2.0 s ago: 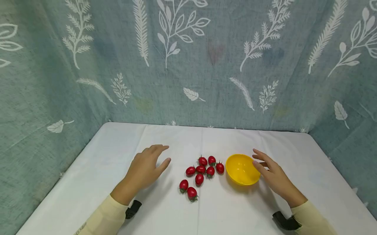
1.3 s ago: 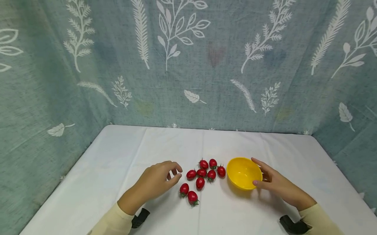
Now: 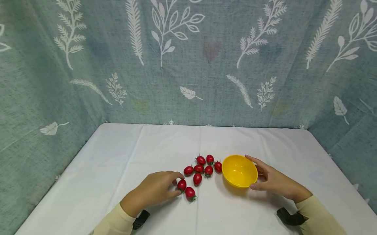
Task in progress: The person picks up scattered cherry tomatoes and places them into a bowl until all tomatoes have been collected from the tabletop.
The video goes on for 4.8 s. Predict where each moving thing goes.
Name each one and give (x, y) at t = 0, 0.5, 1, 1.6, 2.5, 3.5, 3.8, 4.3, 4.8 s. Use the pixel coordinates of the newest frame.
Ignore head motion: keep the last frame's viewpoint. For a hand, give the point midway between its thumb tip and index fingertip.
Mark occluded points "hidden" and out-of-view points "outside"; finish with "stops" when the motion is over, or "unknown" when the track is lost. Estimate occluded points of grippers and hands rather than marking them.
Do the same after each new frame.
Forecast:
red cherry tomato: (182, 185) (182, 185) (182, 185) (181, 184) (192, 175) (226, 166) (233, 167) (237, 170) (236, 172)
left hand: (175, 186) (175, 186) (175, 186) (175, 185) (185, 176) (219, 167) (225, 168) (229, 172) (229, 174)

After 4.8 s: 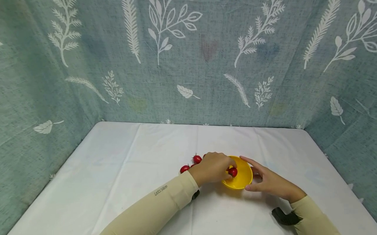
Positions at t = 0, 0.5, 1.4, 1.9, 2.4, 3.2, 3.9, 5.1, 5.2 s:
left hand: (226, 173) (224, 173) (204, 157) (186, 163) (182, 169) (180, 170) (178, 173) (180, 168) (182, 166)

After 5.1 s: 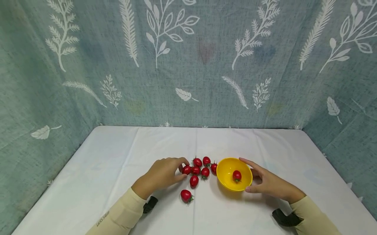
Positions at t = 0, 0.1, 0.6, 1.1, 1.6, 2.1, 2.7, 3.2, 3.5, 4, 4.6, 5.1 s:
red cherry tomato: (187, 170) (188, 168) (201, 163) (223, 166) (231, 169) (230, 172) (230, 174) stops
left hand: (180, 171) (181, 169) (195, 164) (216, 167) (224, 171) (223, 174) (223, 175) (224, 176) (224, 175) (223, 175) (220, 169) (197, 164)

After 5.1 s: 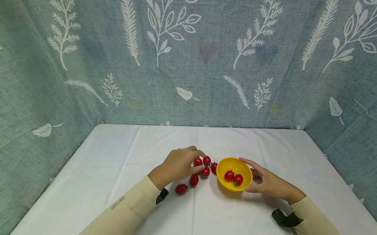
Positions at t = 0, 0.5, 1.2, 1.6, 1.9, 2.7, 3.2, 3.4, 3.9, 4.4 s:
red cherry tomato: (198, 162) (198, 162) (198, 161) (199, 161) (200, 161) (200, 158) (213, 157) (219, 156) (231, 162) (229, 169)
left hand: (197, 163) (185, 164) (187, 163) (191, 162) (192, 162) (192, 159) (205, 159) (211, 158) (222, 164) (221, 169)

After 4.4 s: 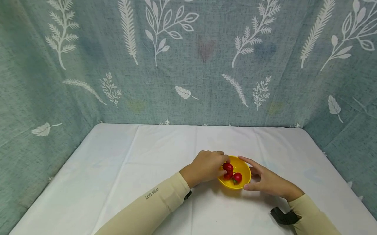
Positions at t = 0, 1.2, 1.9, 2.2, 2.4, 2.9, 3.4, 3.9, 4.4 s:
red cherry tomato: (180, 188) (180, 188) (180, 188) (180, 188) (181, 188) (181, 188) (181, 189) (187, 183) (202, 178)
left hand: (220, 168) (202, 165) (180, 178) (175, 186) (174, 188) (174, 188) (175, 188) (180, 183) (196, 179)

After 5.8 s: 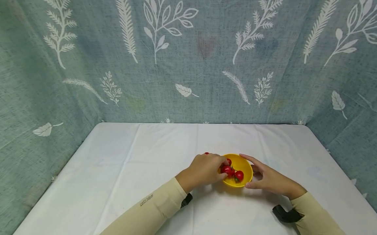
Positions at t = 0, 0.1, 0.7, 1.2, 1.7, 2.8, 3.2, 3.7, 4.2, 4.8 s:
red cherry tomato: (227, 171) (227, 171) (226, 175) (230, 180) stops
red cherry tomato: (194, 177) (194, 177) (194, 177) (194, 177) (194, 177) (195, 177) (198, 176) (209, 173) (223, 167) (227, 169)
left hand: (219, 171) (219, 171) (219, 170) (206, 170) (191, 176) (190, 179) (192, 178) (203, 174) (216, 168) (220, 170)

